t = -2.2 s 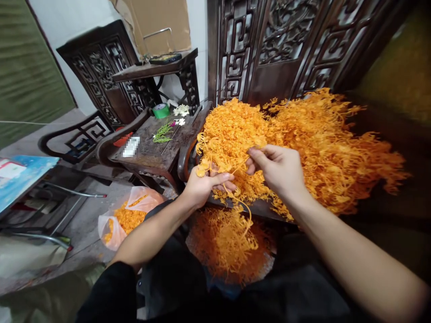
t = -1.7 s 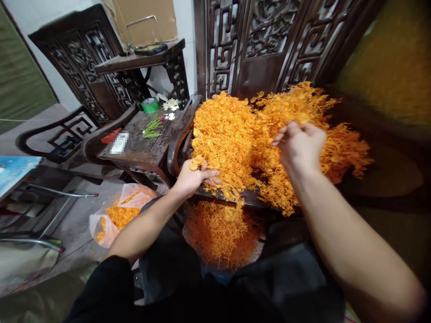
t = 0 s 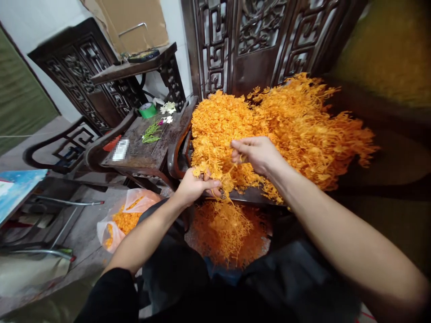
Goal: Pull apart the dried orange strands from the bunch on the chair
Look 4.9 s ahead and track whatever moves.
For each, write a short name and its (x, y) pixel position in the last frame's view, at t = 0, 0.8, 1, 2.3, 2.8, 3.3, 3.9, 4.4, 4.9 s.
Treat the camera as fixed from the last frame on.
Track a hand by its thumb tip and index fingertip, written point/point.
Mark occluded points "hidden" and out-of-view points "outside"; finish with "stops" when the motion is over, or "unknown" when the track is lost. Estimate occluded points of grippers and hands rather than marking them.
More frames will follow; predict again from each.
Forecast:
branched orange strand sprig: (217, 178) (204, 169) (191, 169) (175, 168) (176, 173) (189, 170) (215, 174) (233, 178) (216, 180)
left hand: (227, 184)/(209, 184) (211, 174)/(205, 175) (203, 175)/(187, 174) (180, 171)/(169, 172) (186, 177)/(181, 178) (202, 177)/(193, 175) (228, 172)/(213, 176) (236, 173)/(219, 177) (227, 183)/(207, 184)
right hand: (231, 139)/(235, 147) (208, 153)/(210, 154) (227, 121)/(226, 127) (223, 181)/(215, 183) (220, 171)/(219, 174) (218, 171)/(217, 171) (217, 177)/(211, 152) (234, 154)/(234, 156) (236, 135)/(235, 130)

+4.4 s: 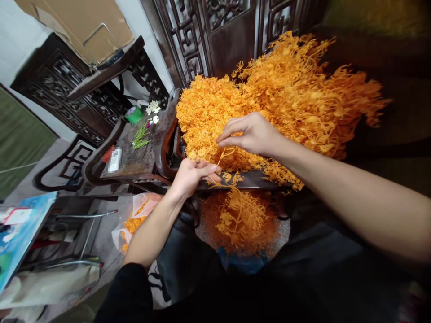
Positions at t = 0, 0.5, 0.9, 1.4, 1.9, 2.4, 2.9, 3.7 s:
branched orange strand sprig: (219, 170) (203, 175) (193, 179) (196, 179) (204, 179) (199, 183) (197, 192) (198, 193)
left hand: (221, 165)/(206, 172) (214, 177)/(195, 181) (205, 177)/(189, 183) (211, 179)/(197, 185) (213, 181)/(208, 185) (200, 176)/(201, 182) (195, 164)/(199, 173) (207, 155)/(210, 164)
right hand: (214, 146)/(217, 147) (218, 123)/(218, 117) (211, 127)/(213, 119) (209, 117)/(210, 112) (215, 114)/(215, 116) (196, 163)/(193, 163) (193, 162)/(198, 162) (212, 122)/(213, 123)

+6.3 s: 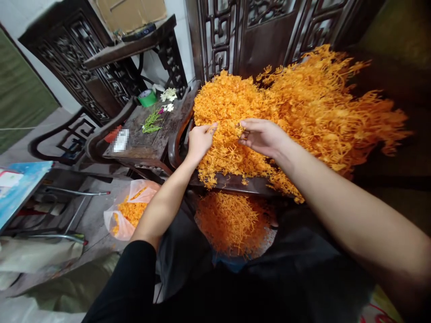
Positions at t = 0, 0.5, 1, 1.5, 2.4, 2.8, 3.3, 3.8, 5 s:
branched orange strand sprig: (219, 144) (226, 144) (230, 147) (215, 134) (214, 127) (217, 126) (212, 127) (212, 129) (220, 149)
left hand: (218, 125)/(217, 134) (236, 133)/(230, 135) (241, 121)/(224, 137) (222, 126)/(216, 138) (211, 126)/(215, 128) (210, 126)/(214, 128) (208, 127)/(211, 131) (208, 127)/(212, 133) (223, 141)/(226, 143)
right hand: (237, 126)/(244, 125) (228, 130)/(232, 128) (233, 119)/(236, 122) (262, 107)/(269, 116) (246, 226)/(254, 224) (239, 205)/(234, 203) (236, 207)/(240, 209) (246, 215)/(246, 214) (246, 195)/(252, 198)

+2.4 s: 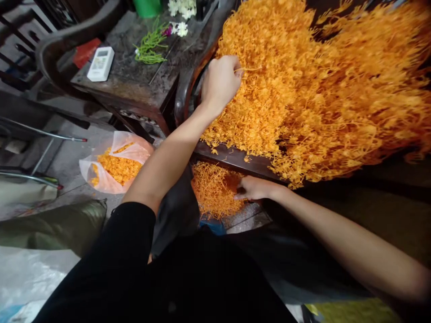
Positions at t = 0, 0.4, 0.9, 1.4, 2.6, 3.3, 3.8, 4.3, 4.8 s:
branched orange strand sprig: (244, 74) (248, 73) (245, 71) (246, 74) (252, 107) (222, 194) (208, 219) (205, 219) (201, 220)
left hand: (240, 71)/(244, 77) (239, 70)/(242, 76) (238, 70)/(240, 78) (241, 69)/(241, 81) (266, 93)/(264, 99) (242, 189)/(237, 191) (221, 212)/(218, 213) (221, 214)/(220, 217) (219, 219)/(212, 218)
right hand: (235, 198)/(242, 197) (231, 178)/(225, 175) (228, 179)/(231, 182) (242, 189)/(242, 189) (249, 171)/(255, 174) unknown

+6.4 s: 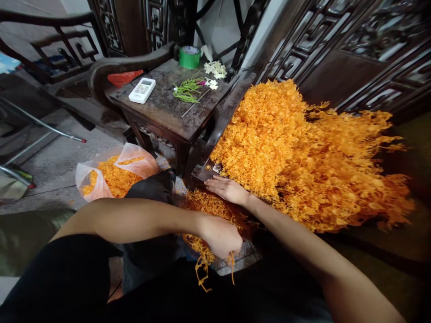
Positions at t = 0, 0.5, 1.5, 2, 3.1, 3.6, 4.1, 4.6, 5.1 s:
branched orange strand sprig: (207, 260) (210, 261) (234, 228) (267, 198) (287, 207) (254, 201) (253, 206) (240, 185) (260, 196)
left hand: (230, 263)/(223, 260) (231, 262)/(225, 260) (258, 222)/(255, 222) (270, 158)/(266, 151) (281, 199)/(269, 204) (286, 169)/(273, 172) (304, 178)/(268, 180) (284, 139)/(263, 145) (308, 170)/(276, 174)
right hand: (214, 192)/(205, 189) (214, 178)/(207, 175) (272, 133)/(263, 133) (273, 190)/(260, 187) (290, 178)/(284, 171) (285, 193)/(294, 177) (293, 191)/(283, 179) unknown

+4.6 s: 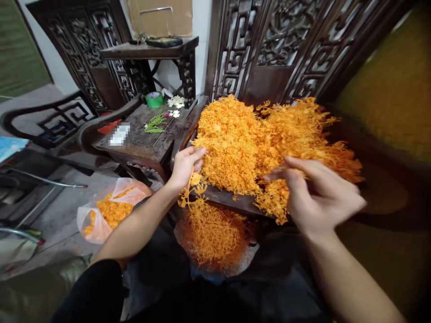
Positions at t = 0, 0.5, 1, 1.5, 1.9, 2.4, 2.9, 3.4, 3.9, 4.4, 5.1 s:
branched orange strand sprig: (193, 188) (207, 193) (193, 197) (180, 201) (197, 203) (201, 216) (185, 247) (201, 202) (179, 226) (183, 227) (211, 197)
left hand: (209, 147)/(203, 154) (226, 164)/(218, 173) (215, 166)/(207, 175) (202, 168)/(192, 177) (221, 182)/(210, 190) (230, 196)/(213, 200) (224, 226)/(211, 225) (201, 201)/(194, 207) (192, 219)/(180, 217) (205, 218)/(193, 217) (210, 165)/(209, 174)

